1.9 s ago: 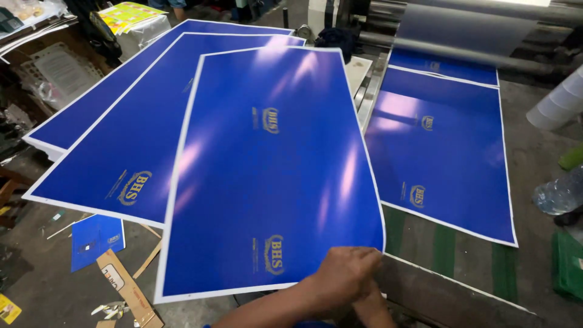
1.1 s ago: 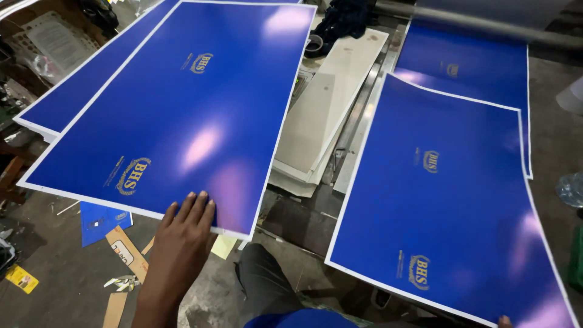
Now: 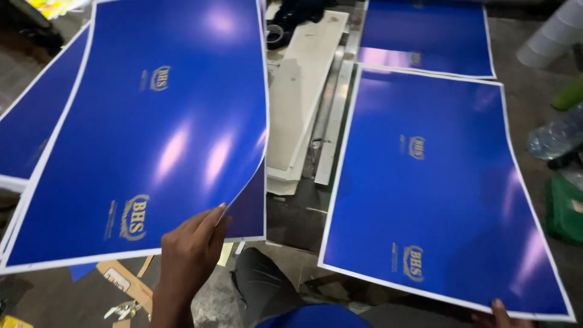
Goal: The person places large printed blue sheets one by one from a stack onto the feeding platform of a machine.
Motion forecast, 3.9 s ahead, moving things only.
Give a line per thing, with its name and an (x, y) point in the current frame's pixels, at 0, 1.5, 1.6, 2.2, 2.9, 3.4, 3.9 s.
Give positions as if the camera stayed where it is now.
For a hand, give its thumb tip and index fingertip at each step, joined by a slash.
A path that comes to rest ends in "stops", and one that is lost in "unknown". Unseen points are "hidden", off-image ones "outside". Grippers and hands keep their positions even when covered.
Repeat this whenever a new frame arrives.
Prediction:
blue printed sheet: (433, 182) (429, 34) stops
blue printed sheet: (159, 128) (296, 150) (334, 151) (389, 174) (434, 192) (422, 160) (487, 25)
blue printed sheet: hidden (103, 143) (103, 143) (136, 125) (155, 128) (146, 134) (208, 152)
left hand: (227, 221)/(223, 208) (358, 273)/(357, 245) (331, 268)/(333, 243) (208, 228)/(209, 203) (217, 200)/(215, 195) (218, 206)/(214, 199) (303, 234)/(304, 218)
right hand: (502, 302)/(504, 288) (368, 238)/(365, 229) (394, 232)/(396, 224) unknown

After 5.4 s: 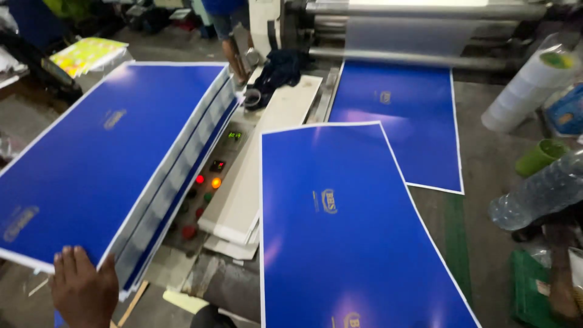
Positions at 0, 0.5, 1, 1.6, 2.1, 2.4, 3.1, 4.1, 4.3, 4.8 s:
blue printed sheet: hidden hidden outside outside (332, 249) (208, 212) stops
blue printed sheet: (105, 155) (105, 155) (22, 196) outside (17, 200) (12, 199) outside (214, 311) (273, 326) (286, 284)
blue printed sheet: hidden hidden hidden hidden hidden hidden (28, 182) (28, 182) (28, 182) (44, 177)
left hand: (107, 256)/(76, 258) (87, 239)/(54, 242) (87, 248)/(71, 247) (74, 247)/(67, 261) (73, 250)/(72, 257) (72, 249)/(71, 252) (160, 260)/(155, 263) (128, 288)/(127, 272) (83, 268)/(37, 262) (72, 262)/(63, 257)

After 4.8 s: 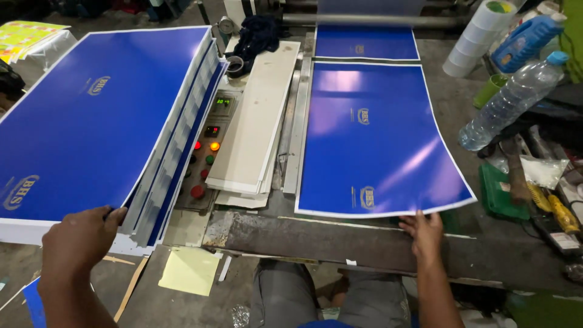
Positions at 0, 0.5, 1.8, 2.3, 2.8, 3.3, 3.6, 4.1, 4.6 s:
blue printed sheet: (373, 141) (375, 38) (375, 38) (375, 38) (375, 38) (375, 38) (375, 38) hidden hidden
blue printed sheet: (87, 123) (65, 107) (334, 181) (390, 168) (375, 147) (341, 39) stops
blue printed sheet: hidden hidden (75, 123) (83, 124) (79, 108) (135, 154) (196, 183) (297, 188) (364, 185)
blue printed sheet: hidden hidden hidden hidden hidden (73, 110) (73, 110) (73, 110) (95, 113)
left hand: (122, 210)/(107, 211) (75, 180)/(63, 195) (151, 207)/(123, 202) (107, 220)/(99, 225) (65, 200)/(55, 217) (232, 209)/(230, 210) (328, 219)/(320, 225) (263, 214)/(262, 205) (118, 222)/(84, 226)
right hand: (419, 210)/(419, 203) (401, 215)/(409, 206) (413, 244)/(411, 238) (457, 267)/(455, 261) (425, 238)/(427, 233) (385, 243)/(383, 233) (319, 268)/(316, 248) (373, 246)/(370, 246) (455, 258)/(454, 255)

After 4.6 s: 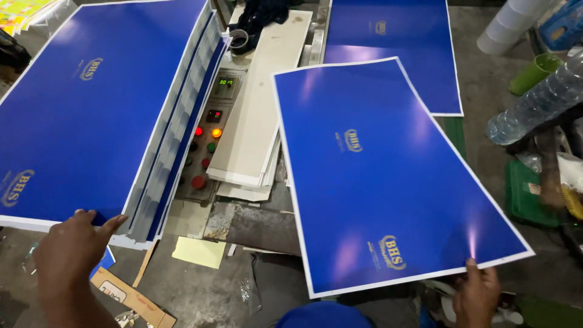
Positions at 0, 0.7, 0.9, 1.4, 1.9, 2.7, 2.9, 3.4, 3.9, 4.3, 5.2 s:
blue printed sheet: (378, 182) (390, 183) (386, 185) (374, 148) (360, 32) stops
blue printed sheet: (82, 109) (75, 137) (83, 141) (88, 152) (154, 175) (328, 188) (360, 182) (392, 182) (370, 181) (363, 154) (355, 48)
blue printed sheet: hidden (15, 107) (15, 107) (15, 107) (15, 107) (15, 107) (15, 107) (64, 93) (66, 149) (92, 148) (255, 188)
left hand: (122, 214)/(90, 216) (174, 202)/(167, 213) (210, 209)/(206, 211) (228, 212)/(224, 206) (292, 225)/(289, 214) (200, 204)/(199, 194) (133, 212)/(105, 212) (46, 208)/(43, 212) (228, 212)/(222, 216) (246, 212)/(240, 215) (369, 250)/(357, 245)
right hand: (470, 260)/(469, 256) (485, 290)/(489, 279) (477, 293)/(483, 281) (431, 231)/(431, 226) (378, 241)/(378, 228) (408, 254)/(405, 253) (442, 260)/(440, 255) (472, 282)/(472, 273) (450, 288)/(451, 280) (425, 251)/(426, 248) (353, 262)/(348, 257)

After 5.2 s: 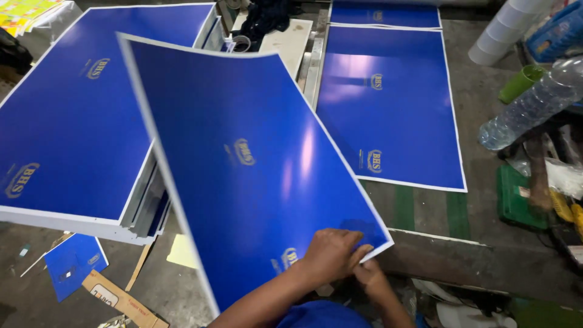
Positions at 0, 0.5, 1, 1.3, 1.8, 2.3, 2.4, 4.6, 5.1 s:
blue printed sheet: (255, 182) (341, 187) (381, 191) (390, 195) (379, 190) (376, 154) (376, 147) (347, 42) (347, 42)
blue printed sheet: (77, 118) (77, 118) (76, 115) (58, 92) (106, 133) (122, 139) (130, 139) hidden (385, 186)
blue printed sheet: hidden hidden hidden hidden (35, 82) (35, 82) (35, 82) (28, 100) (86, 141)
left hand: (367, 248)/(355, 243) (158, 194)/(149, 193) (100, 208)/(92, 213) (62, 190)/(58, 206) (220, 206)/(213, 209) (241, 206)/(236, 203) (248, 208)/(242, 204) (63, 157)/(56, 177) (209, 202)/(198, 212)
right hand: (351, 263)/(346, 258) (421, 257)/(419, 251) (474, 278)/(479, 265) (481, 297)/(489, 280) (461, 303)/(465, 296) (427, 246)/(427, 245) (426, 244)/(424, 239) unknown

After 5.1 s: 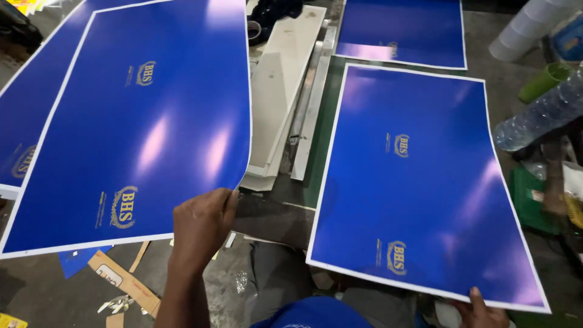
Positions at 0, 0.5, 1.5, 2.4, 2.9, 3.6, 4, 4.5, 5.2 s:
blue printed sheet: (414, 182) (406, 153) (406, 18) (406, 18) (406, 18) (406, 18) (406, 18) (406, 18) hidden
blue printed sheet: (137, 128) (142, 133) (247, 166) hidden hidden (388, 136) (436, 108) stops
blue printed sheet: (29, 100) (29, 100) (29, 100) (58, 98) (65, 80) (127, 135) (202, 164) (317, 185) (403, 176)
blue printed sheet: hidden hidden hidden hidden hidden (39, 100) (39, 100) (39, 100) (120, 113)
left hand: (238, 193)/(226, 204) (237, 199)/(231, 202) (373, 223)/(363, 217) (121, 188)/(99, 196) (61, 183)/(56, 200) (260, 205)/(251, 212) (327, 227)/(318, 228) (392, 239)/(379, 229) (159, 199)/(131, 210)
right hand: (467, 306)/(474, 291) (450, 246)/(453, 244) (338, 244)/(335, 237) unknown

